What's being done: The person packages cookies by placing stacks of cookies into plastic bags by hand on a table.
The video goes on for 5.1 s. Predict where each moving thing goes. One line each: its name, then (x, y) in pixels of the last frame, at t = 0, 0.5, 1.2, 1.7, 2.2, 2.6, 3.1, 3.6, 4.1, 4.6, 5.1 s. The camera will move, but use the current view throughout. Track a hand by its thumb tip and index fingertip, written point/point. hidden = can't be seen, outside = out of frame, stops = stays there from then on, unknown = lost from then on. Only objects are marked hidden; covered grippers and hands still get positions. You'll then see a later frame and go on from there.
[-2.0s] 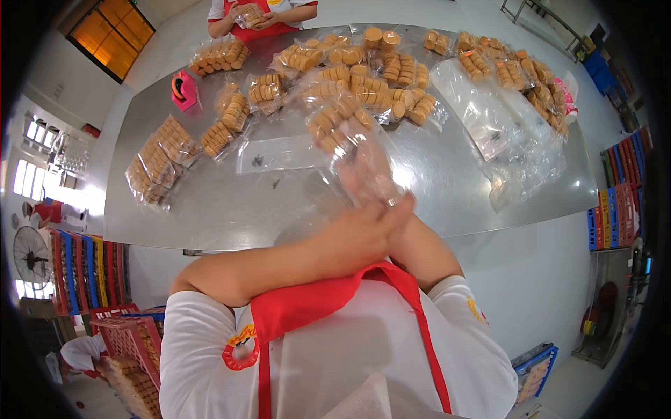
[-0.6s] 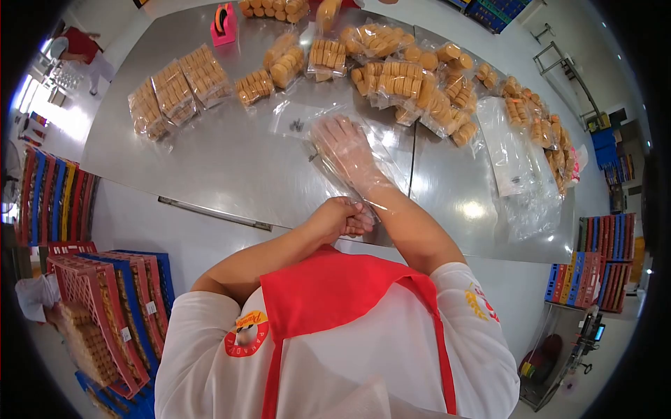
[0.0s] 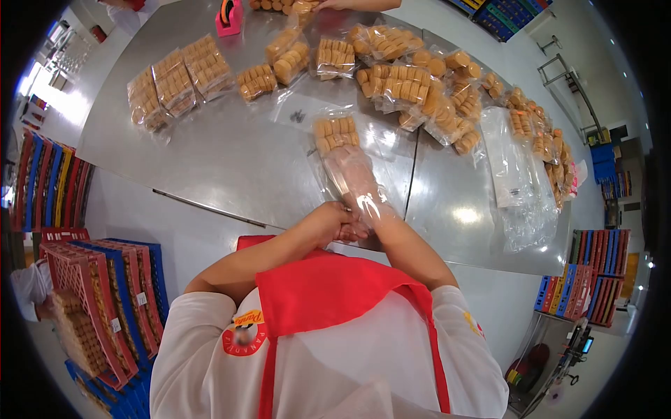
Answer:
long clear plastic bag: (346, 170) (358, 166) (360, 167) (360, 167) (360, 167) (360, 167) (360, 167) (360, 167) (360, 167) (363, 170) (381, 173)
small pack of cookies: (439, 105) (439, 105) (445, 113) (393, 182) (347, 242) (342, 246) (344, 260) (347, 250) (433, 251) (448, 246) (410, 211)
left hand: (354, 211)/(359, 212) (388, 185)/(383, 180) (388, 114)/(396, 103) (414, 160)/(408, 136) (335, 213)/(336, 213) (323, 222)/(335, 220) (321, 253)/(336, 244) (349, 226)/(355, 224) (406, 219)/(410, 210) (388, 203)/(398, 191) (400, 208)/(428, 187)
right hand: (333, 165)/(331, 155) (384, 211)/(380, 207) (451, 154)/(460, 141) (438, 161)/(445, 153) (367, 209)/(360, 211) (362, 218)/(355, 219) (369, 254)/(353, 241) (347, 269)/(369, 215) (456, 258)/(437, 224) (464, 261)/(457, 222) (399, 214)/(417, 184)

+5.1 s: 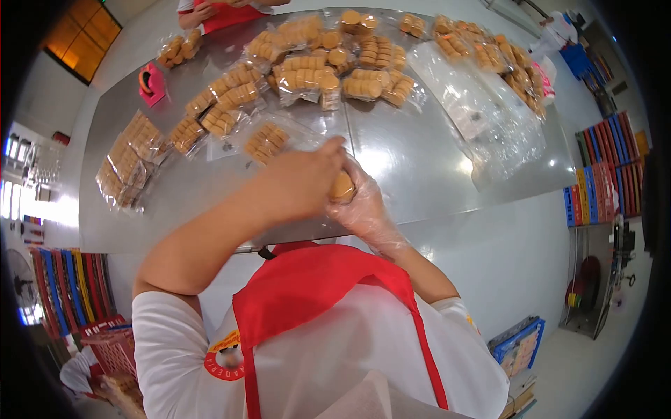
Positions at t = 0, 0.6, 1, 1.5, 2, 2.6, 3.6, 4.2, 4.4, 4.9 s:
long clear plastic bag: (296, 162) (296, 180) (297, 177) (221, 189) (213, 189) (204, 192) stops
small pack of cookies: (340, 185) (281, 162) (280, 160) (199, 181) (192, 172) stops
small pack of cookies: (186, 133) (186, 133) (186, 133) (186, 133) (186, 133) (190, 129) (195, 135) (179, 155) (257, 164) (294, 212)
left hand: (315, 188)/(339, 155) (353, 229)/(356, 203) (352, 239)/(352, 220) (294, 224)/(293, 200) (190, 186)/(178, 186) (176, 135)/(172, 119) (190, 127)/(187, 107) (142, 172)/(146, 148) (209, 184)/(202, 157) (255, 195)/(259, 183)
right hand: (322, 194)/(333, 157) (294, 156)/(286, 152) (300, 162)/(292, 162) (226, 171)/(223, 176) (208, 191)/(211, 193) (299, 203)/(301, 203) (318, 186)/(319, 183) (321, 193)/(318, 176) (259, 174)/(264, 137) (270, 189)/(274, 191)

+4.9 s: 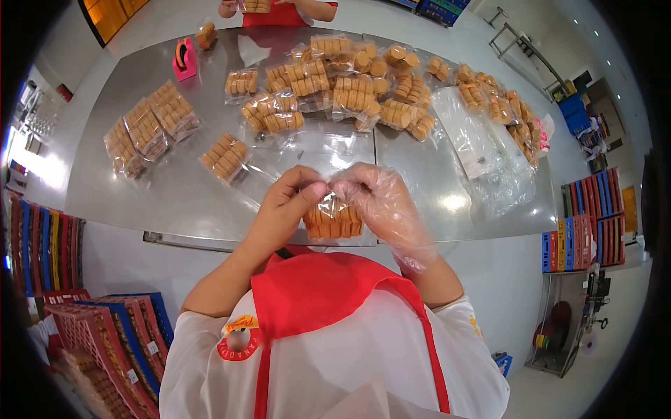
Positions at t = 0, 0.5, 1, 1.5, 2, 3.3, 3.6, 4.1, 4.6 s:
small pack of cookies: (332, 215) (328, 218) (329, 242) (325, 247) (321, 256) (359, 200) (354, 200) (386, 187) (319, 189)
left hand: (317, 190)/(320, 180) (313, 177)/(310, 186) (315, 206)/(313, 212) (306, 217)/(300, 222) (292, 233)/(301, 229) (299, 223)/(303, 206) (286, 224)/(290, 210) (275, 225)/(289, 202) (297, 186)/(314, 158)
right hand: (342, 186)/(340, 189) (343, 181)/(342, 185) (336, 205)/(333, 209) (328, 213)/(325, 218) (331, 223)/(322, 223) (376, 199)/(358, 166) (369, 205)/(351, 173) (403, 211)/(393, 147) (307, 209)/(316, 162)

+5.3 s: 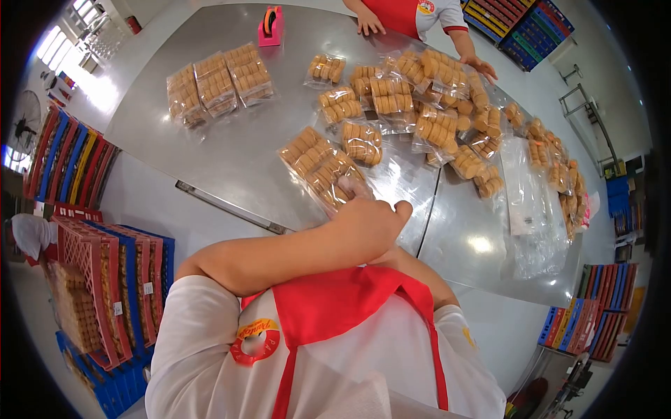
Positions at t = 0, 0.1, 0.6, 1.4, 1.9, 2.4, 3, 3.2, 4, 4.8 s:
long clear plastic bag: (330, 176) (329, 166) (298, 154) (311, 158) stops
small pack of cookies: (305, 151) (305, 139) (286, 121) stops
small pack of cookies: (338, 179) (333, 168) (301, 157) (309, 165) stops
small pack of cookies: (362, 142) (362, 142) (362, 142) (356, 143) (417, 221) (430, 216) (428, 176) (408, 225) (386, 254) (379, 261)
left hand: (377, 234)/(389, 208) (371, 229)/(382, 207) (330, 211)/(334, 202) (373, 184)/(375, 178) (430, 193)/(423, 192) (432, 174)/(431, 174) (413, 185)/(412, 182) (404, 185)/(405, 186) (388, 223)/(384, 225) (377, 224)/(373, 227)
right hand: (355, 200)/(351, 178) (340, 176)/(345, 155) (296, 171)/(279, 150) (408, 222)/(403, 217) (449, 205)/(434, 193) (461, 219)/(452, 196) (452, 208)/(461, 204) (444, 205)/(442, 202) (405, 227)/(400, 229) (400, 231)/(395, 241)

